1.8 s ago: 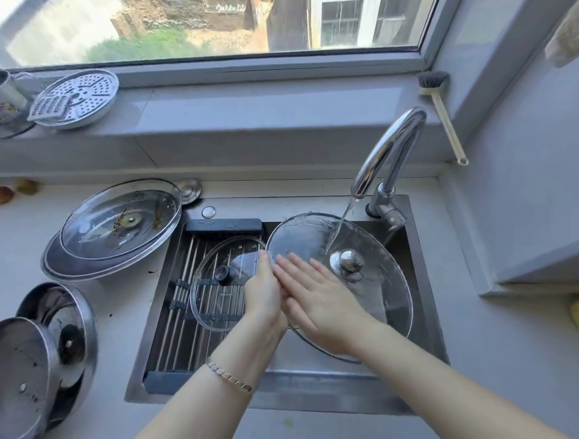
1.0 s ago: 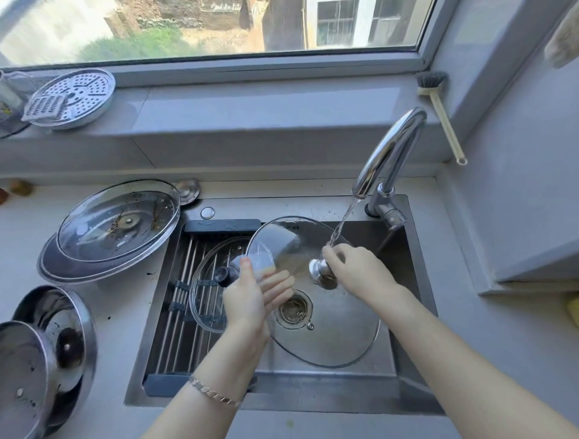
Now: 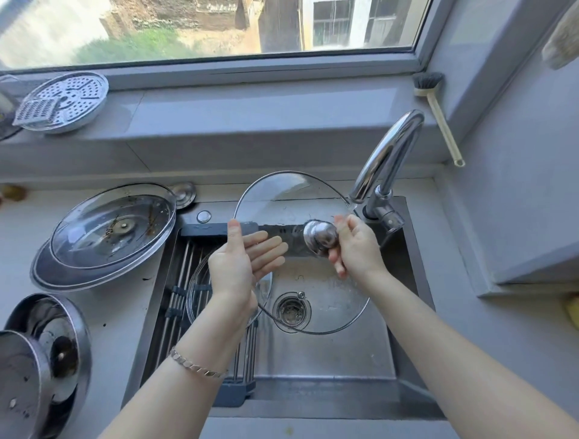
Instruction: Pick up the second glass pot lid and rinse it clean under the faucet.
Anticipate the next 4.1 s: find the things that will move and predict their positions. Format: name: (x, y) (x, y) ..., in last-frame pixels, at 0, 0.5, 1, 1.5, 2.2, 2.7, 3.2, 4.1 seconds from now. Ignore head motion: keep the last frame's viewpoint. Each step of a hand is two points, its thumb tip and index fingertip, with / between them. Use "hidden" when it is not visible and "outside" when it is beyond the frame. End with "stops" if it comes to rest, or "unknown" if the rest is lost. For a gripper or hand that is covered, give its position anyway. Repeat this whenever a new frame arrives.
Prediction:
glass pot lid with round steel knob: (308, 252) (317, 277) (358, 280) (314, 283) (334, 306) (368, 277) (328, 293) (316, 298)
left hand: (235, 217)/(268, 236) (242, 234)/(274, 254) (280, 282)/(299, 295) (256, 243)/(266, 272) (279, 263)/(268, 245) (288, 285)/(319, 292) (282, 255)/(289, 268) (283, 263)/(285, 278)
right hand: (337, 213)/(333, 233) (387, 250)/(379, 263) (410, 226)/(402, 234) (362, 285)/(333, 300) (389, 298)/(378, 308) (413, 214)/(403, 234) (384, 297)/(378, 304) (292, 326)/(290, 291)

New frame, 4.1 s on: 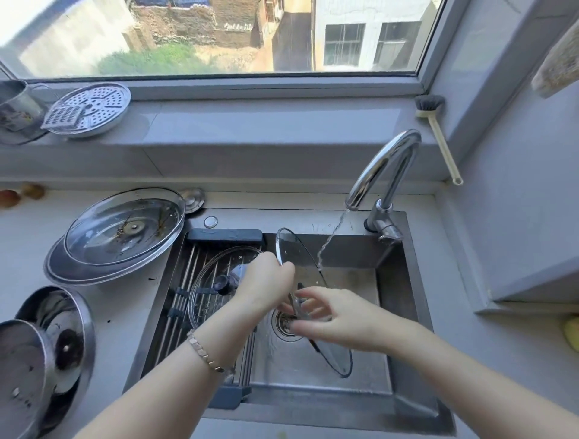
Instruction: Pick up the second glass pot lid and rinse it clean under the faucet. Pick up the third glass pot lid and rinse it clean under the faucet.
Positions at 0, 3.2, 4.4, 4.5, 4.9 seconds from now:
glass pot lid with round steel knob: (314, 301) (223, 319) stops
large glass pot lid with dark rim: (125, 226) (66, 216) (303, 285) (301, 279) (304, 266)
left hand: (284, 267)/(285, 281) (69, 245)/(65, 239) (228, 261)/(259, 280) (222, 253)/(255, 273) (226, 240)/(254, 261)
right hand: (290, 326)/(290, 294) (235, 289)/(221, 285) (391, 258)/(374, 278) (386, 240)/(380, 262) (366, 235)/(373, 250)

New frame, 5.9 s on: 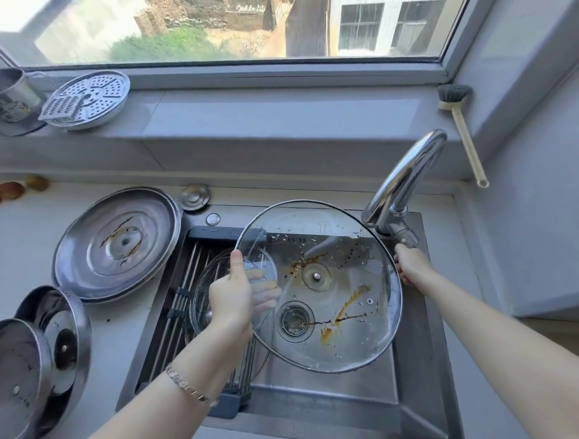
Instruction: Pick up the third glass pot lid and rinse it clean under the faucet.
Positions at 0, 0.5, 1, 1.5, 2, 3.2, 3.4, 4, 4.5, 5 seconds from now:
large glass pot lid with dark rim: (318, 286) (330, 296) (331, 305) (316, 300) (300, 275) (361, 337) (331, 317) (342, 268) (328, 255) (306, 304)
left hand: (235, 249)/(264, 274) (252, 254)/(280, 281) (245, 261)/(276, 287) (234, 266)/(264, 290) (216, 261)/(252, 280) (266, 280)/(294, 311) (245, 274)/(275, 305) (242, 249)/(277, 264) (231, 239)/(269, 259) (243, 263)/(260, 290)
right hand: (396, 251)/(394, 260) (271, 321)/(274, 271) (300, 325)/(310, 269) (331, 332)/(353, 277) (307, 356)/(312, 306) (291, 300)/(300, 250) (350, 276)/(370, 237) (264, 314)/(256, 269) (261, 343)/(259, 286) (376, 312)/(387, 288)

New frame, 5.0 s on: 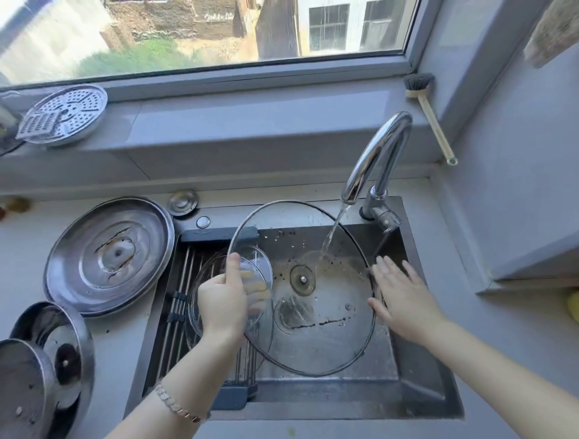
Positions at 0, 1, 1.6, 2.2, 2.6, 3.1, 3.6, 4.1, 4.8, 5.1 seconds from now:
large glass pot lid with dark rim: (301, 288) (354, 316) (327, 292) (323, 296) (315, 290) (321, 287) (312, 260) (316, 273) (292, 272) (293, 274)
left hand: (238, 253)/(257, 277) (348, 295)/(350, 313) (277, 243)/(306, 266) (277, 247)/(302, 276) (273, 250)/(298, 276) (275, 247)/(303, 274) (247, 231)/(283, 247) (245, 246)/(280, 259) (221, 255)/(261, 264) (225, 260)/(263, 268)
right hand: (368, 289)/(376, 267) (367, 302)/(343, 298) (284, 274)/(294, 235) (293, 239)/(302, 212) (336, 219)/(342, 232) (328, 206)/(337, 215) (269, 267)/(268, 236) (269, 305)/(258, 272) (316, 288)/(330, 253) (321, 267)/(343, 252)

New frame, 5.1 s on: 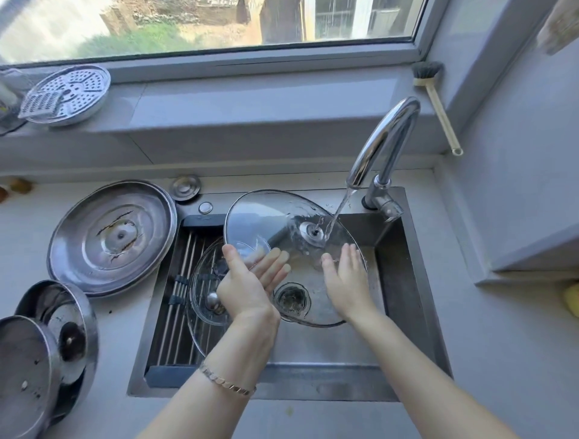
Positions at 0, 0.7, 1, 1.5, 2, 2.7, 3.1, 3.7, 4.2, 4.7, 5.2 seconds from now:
large glass pot lid with dark rim: (296, 258) (291, 261) (326, 305) (298, 275) (288, 256) (357, 269) (339, 266) (318, 281) (359, 288) (313, 272) (350, 282)
left hand: (229, 242)/(266, 251) (222, 241)/(259, 259) (261, 253)/(287, 282) (236, 239)/(265, 263) (221, 223)/(253, 245) (277, 279)/(298, 284) (257, 248)/(273, 271) (319, 261)/(326, 268) (291, 269)/(272, 280) (250, 240)/(263, 235) (284, 280)/(294, 279)
right hand: (323, 253)/(345, 239) (335, 235)/(341, 222) (284, 218)/(283, 197) (320, 247)/(322, 238) (319, 237)/(314, 238) (414, 214)/(410, 217) (413, 237)/(406, 243) (321, 321)/(323, 269) (415, 282)/(407, 272) (364, 305)/(360, 284) (404, 262)/(399, 268)

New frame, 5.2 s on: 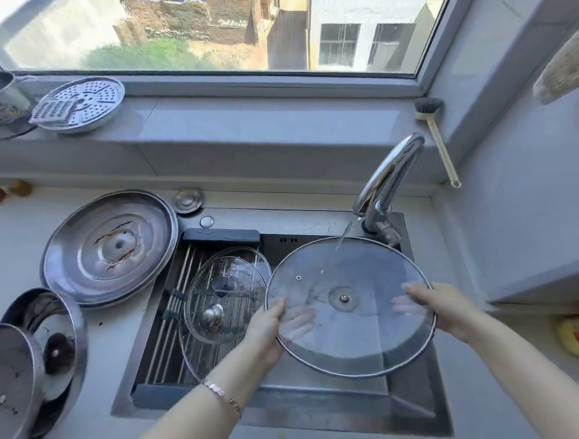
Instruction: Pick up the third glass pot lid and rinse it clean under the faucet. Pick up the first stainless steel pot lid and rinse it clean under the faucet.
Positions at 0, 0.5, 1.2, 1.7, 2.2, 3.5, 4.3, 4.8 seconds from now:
large glass pot lid with dark rim: (350, 306) (315, 298) (308, 280) (343, 326) (290, 291) (218, 296) (210, 300) (210, 300)
stainless steel pot lid with dark specks: (9, 391) (9, 391) (9, 391) (9, 391) (9, 391) (9, 391) outside (35, 317)
left hand: (284, 301)/(294, 300) (294, 275)/(297, 267) (305, 271)/(301, 274) (250, 323)/(259, 315) (181, 334)/(190, 328) (102, 351)/(101, 338) (39, 377)/(23, 377) (55, 371)/(44, 368)
right hand: (403, 289)/(398, 295) (379, 256)/(380, 255) (303, 309)/(297, 286) (357, 286)/(354, 282) (321, 256)/(316, 251) (237, 301)/(262, 269) (193, 344)/(195, 337) (170, 315)/(173, 327)

